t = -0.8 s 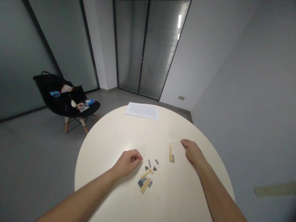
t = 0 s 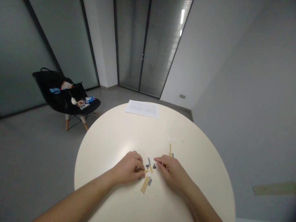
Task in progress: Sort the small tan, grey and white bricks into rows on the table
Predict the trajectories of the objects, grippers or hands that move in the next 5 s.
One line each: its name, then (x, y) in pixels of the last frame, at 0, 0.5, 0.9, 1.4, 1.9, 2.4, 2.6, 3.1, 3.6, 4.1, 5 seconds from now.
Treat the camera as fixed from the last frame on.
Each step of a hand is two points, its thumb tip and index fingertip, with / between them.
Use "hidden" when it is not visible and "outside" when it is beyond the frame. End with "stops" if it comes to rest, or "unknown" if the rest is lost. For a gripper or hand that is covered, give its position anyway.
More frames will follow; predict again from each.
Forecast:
wide tan plate: (145, 185) (144, 188) (140, 193) (141, 190) (180, 147) (185, 146) (188, 149) (189, 157) stops
long thin tan brick: (146, 171) (146, 171) (146, 171) (146, 171) (146, 171) (146, 171) (146, 171) (144, 168) (145, 167) (143, 167) (150, 161)
left hand: (144, 174)/(145, 174) (144, 163)/(144, 169) (142, 163)/(144, 166) (142, 162)/(144, 165) (142, 163)/(144, 166) (142, 163)/(143, 167) (142, 163)/(144, 167) (139, 162)/(144, 165) (138, 164)/(142, 168) (139, 165)/(140, 168) (141, 159)/(140, 162)
right hand: (158, 164)/(153, 163) (148, 187)/(149, 187) (144, 191)/(146, 191) (147, 189)/(145, 191) (179, 150)/(179, 145) (185, 149)/(186, 141) (187, 149)/(189, 144) (189, 154)/(187, 152) (191, 155)/(188, 153) (198, 150)/(195, 147) (173, 154)/(171, 150)

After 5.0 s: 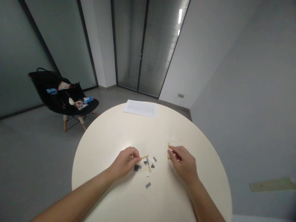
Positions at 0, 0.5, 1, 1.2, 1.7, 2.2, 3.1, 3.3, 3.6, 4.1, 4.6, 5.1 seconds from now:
long thin tan brick: (144, 157) (146, 162) (176, 146) (175, 148) (173, 150) (171, 147) (170, 147) (169, 146) (169, 145) stops
dark grey square plate: (136, 168) (136, 168) (136, 168) (136, 168) (136, 168) (136, 168) (136, 168) (136, 168) (136, 168) (136, 168) (137, 169) (141, 176)
left hand: (139, 158)/(138, 160) (142, 162)/(141, 163) (139, 155)/(139, 157) (138, 154)/(138, 157) (138, 155)/(138, 158) (138, 155)/(138, 158) (138, 156)/(138, 158) (138, 156)/(138, 158) (138, 156)/(138, 159) (136, 156)/(139, 158) (133, 164)/(142, 163) (136, 162)/(142, 166)
right hand: (170, 152)/(168, 148) (151, 163)/(149, 163) (179, 142)/(178, 143) (178, 143)/(176, 144) (177, 147)/(175, 147) (174, 148)/(172, 148) (172, 150)/(167, 148) (171, 149)/(166, 147) (172, 149)/(166, 146) (164, 155)/(159, 154) (158, 163)/(155, 161) (159, 162)/(157, 164)

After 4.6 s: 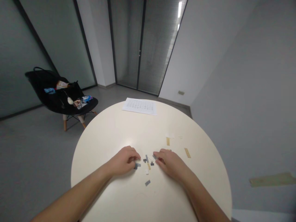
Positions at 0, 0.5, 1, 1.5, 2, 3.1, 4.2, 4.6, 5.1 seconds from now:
small grey brick: (154, 157) (156, 158) (163, 151) (171, 143) (176, 143) stops
short grey plate: (148, 183) (148, 183) (149, 182) (149, 175) (145, 166) (145, 160) (180, 141) stops
dark grey square plate: (136, 167) (139, 173) stops
left hand: (132, 162)/(140, 161) (135, 160)/(141, 164) (149, 192)/(147, 183) (149, 176)/(148, 177) (145, 168)/(146, 168) (144, 159)/(144, 161) (137, 151)/(137, 152) (137, 152)/(138, 153) (134, 153)/(138, 154)
right hand: (157, 160)/(154, 158) (158, 160)/(156, 162) (159, 157)/(158, 157) (172, 144)/(173, 144) (178, 143)/(176, 143) (148, 161)/(146, 160) (183, 143)/(182, 143) (182, 144)/(181, 145) (180, 143)/(180, 145)

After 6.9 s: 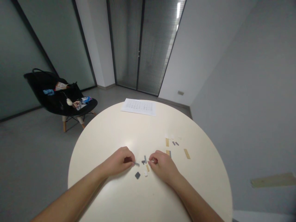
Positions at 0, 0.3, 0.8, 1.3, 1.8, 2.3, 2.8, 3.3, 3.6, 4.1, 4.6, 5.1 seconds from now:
long grey plate: (136, 164) (136, 163) (136, 163) (136, 163) (138, 162) (142, 168) (143, 169) (179, 157) (178, 160) (178, 160) (178, 159) hidden
thin white brick: (148, 160) (158, 152) (186, 159) (182, 162) stops
left hand: (133, 162)/(134, 164) (131, 162)/(134, 164) (131, 162)/(133, 164) (130, 162)/(133, 164) (133, 162)/(134, 163) (142, 170)/(134, 167) (142, 171)/(137, 168) (138, 164)/(139, 166) (137, 164)/(139, 166) (137, 164)/(139, 166) (138, 162)/(143, 162) (140, 164)/(147, 163)
right hand: (151, 161)/(150, 163) (160, 152)/(159, 153) (188, 154)/(187, 153) (184, 159)/(183, 162) (183, 152)/(182, 154) (146, 174)/(143, 168) (148, 171)/(145, 168) (180, 157)/(179, 160) (179, 161)/(178, 163) (179, 159)/(179, 162) (180, 156)/(181, 158) (177, 156)/(179, 162)

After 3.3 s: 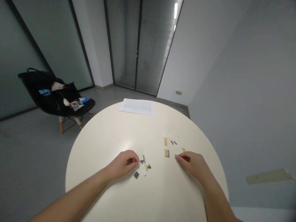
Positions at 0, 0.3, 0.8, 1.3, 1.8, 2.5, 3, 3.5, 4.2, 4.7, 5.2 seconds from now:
narrow grey brick: (144, 158) (144, 158) (144, 158) (144, 158) (143, 158) (141, 158) (143, 161) (144, 163) (182, 147) (177, 150) (179, 150)
left hand: (136, 163)/(138, 165) (136, 164)/(138, 166) (136, 164)/(138, 166) (137, 162)/(142, 161) (139, 164)/(146, 162) (139, 160)/(139, 158) (143, 164)/(140, 161) (144, 167)/(139, 166) (141, 161)/(138, 163) (140, 160)/(138, 162) (134, 163)/(138, 164)
right hand: (178, 156)/(177, 158) (177, 159)/(176, 162) (177, 158)/(178, 160) (178, 155)/(179, 156) (175, 154)/(177, 161) (167, 157)/(166, 156) (145, 169)/(145, 161) (145, 169)/(144, 162) (183, 149)/(183, 144) (179, 152)/(178, 148) (180, 152)/(179, 147)

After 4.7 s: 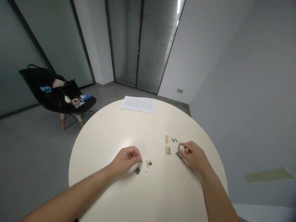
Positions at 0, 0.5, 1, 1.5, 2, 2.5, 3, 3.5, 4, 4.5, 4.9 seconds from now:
narrow grey brick: (179, 147) (180, 147) (182, 146) (188, 144) (185, 145) (185, 145) (186, 143) (175, 161) (173, 163) (187, 147) (174, 160)
left hand: (141, 156)/(139, 159) (135, 159)/(139, 160) (137, 160)/(140, 162) (142, 160)/(145, 159) (148, 166)/(145, 166) (150, 166)/(146, 167) (154, 176)/(147, 172) (148, 168)/(147, 172) (146, 169)/(147, 168) (147, 176)/(147, 169) (149, 174)/(146, 170)
right hand: (180, 150)/(179, 145) (181, 150)/(180, 145) (183, 149)/(182, 144) (188, 146)/(189, 143) (186, 147)/(186, 144) (185, 146)/(186, 143) (186, 145)/(187, 142) (177, 165)/(174, 160) (176, 167)/(172, 161) (188, 151)/(188, 146) (176, 162)/(174, 157)

